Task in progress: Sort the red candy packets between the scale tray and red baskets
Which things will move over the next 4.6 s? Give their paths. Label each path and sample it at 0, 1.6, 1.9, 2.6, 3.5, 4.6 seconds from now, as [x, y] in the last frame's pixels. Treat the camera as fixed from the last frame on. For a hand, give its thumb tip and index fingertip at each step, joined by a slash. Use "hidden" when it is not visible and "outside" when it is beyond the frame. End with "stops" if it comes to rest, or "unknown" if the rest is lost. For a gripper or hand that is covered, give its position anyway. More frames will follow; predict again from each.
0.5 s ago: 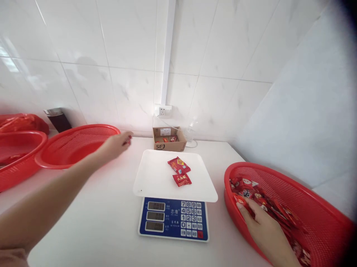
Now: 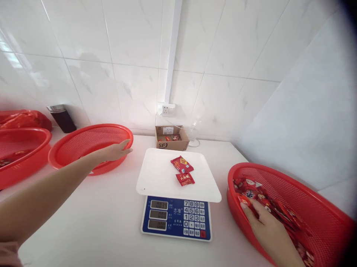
small orange-red candy packet: [243, 200] [242, 196] [212, 179] [174, 182] stops
small dark red packet with white label: hidden hidden hidden hidden [179, 165] [163, 168]
right hand: [243, 204]/[240, 199] [246, 197]/[240, 193] [210, 183]/[208, 179] [280, 222]/[274, 199] [189, 167]/[185, 155] [256, 222]/[257, 208]

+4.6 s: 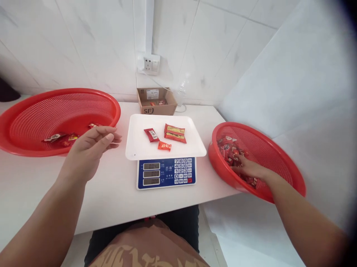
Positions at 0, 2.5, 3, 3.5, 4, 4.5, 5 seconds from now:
maroon packet with white lettering: hidden hidden hidden hidden [162, 142] [144, 142] [157, 145]
red packet with white panel: hidden hidden hidden [227, 119] [152, 121] [140, 124] [144, 129]
large red and gold packet: hidden hidden [260, 176] [234, 137] [176, 134] [185, 145] [191, 150]
right hand: [228, 166]/[230, 156] [242, 166]/[244, 168] [247, 163]/[247, 159] [232, 130]/[232, 119] [174, 124]/[174, 115] [182, 135]/[179, 129] [188, 139]/[184, 133]

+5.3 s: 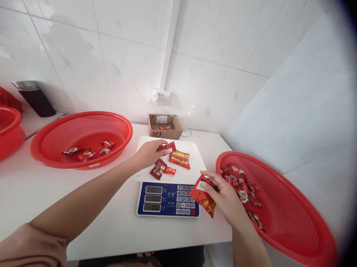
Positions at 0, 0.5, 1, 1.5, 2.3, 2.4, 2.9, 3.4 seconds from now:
large red and gold packet: [205, 196] [212, 214] [173, 229] [182, 229] [197, 218] [197, 218] [202, 217] [202, 217]
left hand: [168, 150]/[167, 145] [156, 179]/[158, 178] [170, 236]/[174, 238] [161, 208]/[167, 214] [162, 164]/[168, 156] [163, 164]/[167, 156] [177, 169]/[175, 148] [182, 166]/[181, 155]
right hand: [202, 181]/[199, 173] [210, 197]/[208, 187] [178, 219]/[180, 216] [182, 222]/[174, 216] [198, 212]/[189, 209] [199, 212]/[189, 208] [203, 212]/[194, 205] [202, 211]/[194, 205]

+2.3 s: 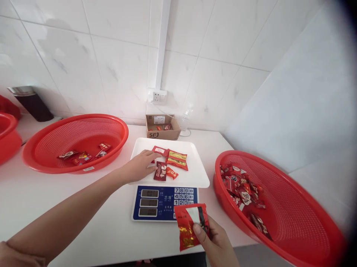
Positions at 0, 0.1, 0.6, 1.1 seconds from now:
left hand: [157, 166]/[163, 158] [158, 166]/[163, 158] [173, 171]/[172, 149] [178, 168]/[178, 156]
right hand: [193, 219]/[184, 214] [194, 218]/[185, 214] [199, 218]/[191, 210] [198, 217]/[191, 209]

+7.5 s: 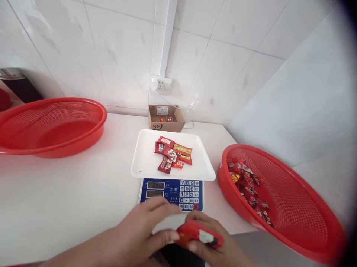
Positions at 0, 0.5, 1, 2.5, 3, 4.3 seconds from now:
red mesh basket: [51, 127] [53, 127] [61, 148] stops
large red and gold packet: [198, 235] [252, 195] hidden [254, 188] [252, 188] [251, 189]
left hand: [172, 226]/[179, 211] [90, 143]/[84, 134] [138, 157]/[135, 141] [118, 141]/[117, 128] [151, 148]/[158, 145] [147, 148]/[148, 145]
right hand: [189, 243]/[182, 236] [239, 190]/[244, 187] unknown

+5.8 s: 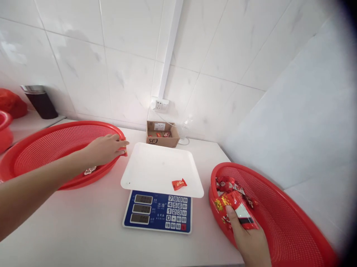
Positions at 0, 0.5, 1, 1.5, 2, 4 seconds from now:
small orange-red candy packet: [179, 184] [186, 187] hidden hidden hidden hidden
red packet with gold stripes: [123, 151] [106, 161] stops
large red and gold packet: [235, 209] [237, 209] [235, 208] [168, 168] [158, 168] [158, 168]
small red and white candy packet: hidden hidden hidden hidden [180, 166] [172, 172]
left hand: [127, 149]/[130, 144] [179, 190]/[185, 185] [110, 151]/[116, 144] [128, 179]/[133, 175] [126, 180]/[131, 179] [125, 185]/[130, 181]
right hand: [227, 203]/[229, 201] [228, 204]/[232, 207] [226, 202]/[231, 203] [167, 161]/[167, 159] [175, 169]/[180, 159] [222, 175]/[215, 172]

